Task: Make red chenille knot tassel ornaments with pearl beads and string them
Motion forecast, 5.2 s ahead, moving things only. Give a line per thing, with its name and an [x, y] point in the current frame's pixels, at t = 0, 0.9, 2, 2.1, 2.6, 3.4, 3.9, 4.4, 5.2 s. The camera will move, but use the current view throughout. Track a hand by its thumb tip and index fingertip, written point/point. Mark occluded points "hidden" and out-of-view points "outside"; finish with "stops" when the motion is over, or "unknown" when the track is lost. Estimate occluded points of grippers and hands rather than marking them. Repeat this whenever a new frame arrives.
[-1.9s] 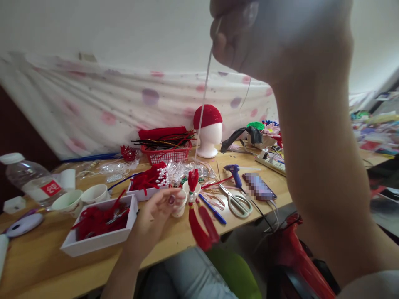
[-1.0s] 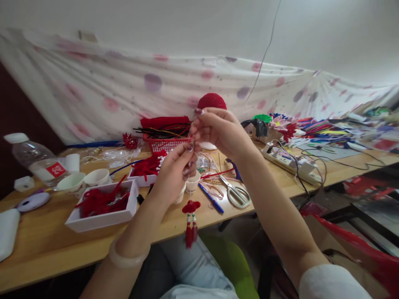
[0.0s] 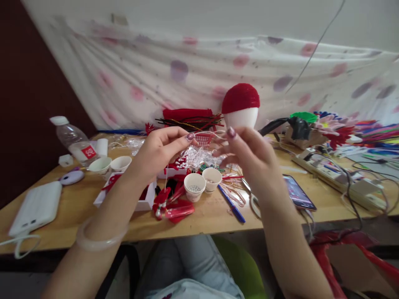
red tassel ornament with beads: [171, 208] [180, 210] [199, 209] stops
thin white string: [206, 133] [141, 170] [185, 200] [186, 201] [185, 201] [187, 205] [183, 201] [184, 201] [186, 199]
left hand: [195, 138]/[194, 145] [132, 144]/[135, 149] [179, 202]/[183, 208] [180, 203]/[184, 210] [183, 200]/[190, 202] [181, 205]/[184, 212] [180, 202]/[182, 207] [180, 201]/[181, 206] [184, 198]/[184, 204]
right hand: [224, 137]/[223, 144] [182, 207]/[185, 205] [189, 194]/[186, 199] [191, 197]/[189, 200] [184, 204]/[181, 205] [209, 201]/[212, 205] [265, 201]/[264, 198] [266, 205]/[267, 204] unknown

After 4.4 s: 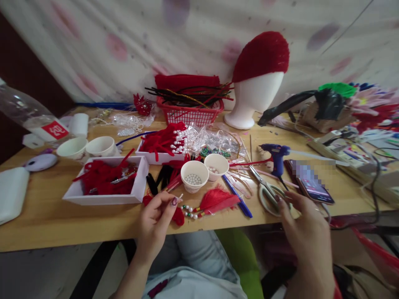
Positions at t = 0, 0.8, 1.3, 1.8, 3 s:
thin white string: [180, 197] [183, 196] [183, 200] [188, 207] [173, 193]
scissors with pale green handles: [266, 191] hidden hidden hidden [229, 232]
left hand: [176, 199]/[177, 202] [180, 196]/[181, 201] [180, 200]/[183, 206] [184, 207]/[189, 216] [170, 198]/[174, 198]

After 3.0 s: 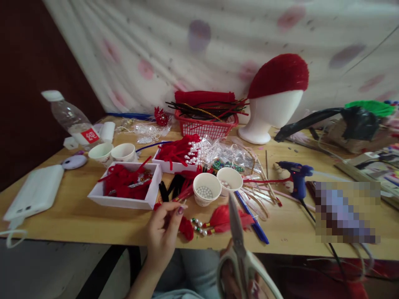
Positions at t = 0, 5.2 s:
thin white string: [184, 203] [209, 219]
scissors with pale green handles: [241, 256] [287, 209]
left hand: [181, 208]/[184, 209] [204, 217]/[208, 225]

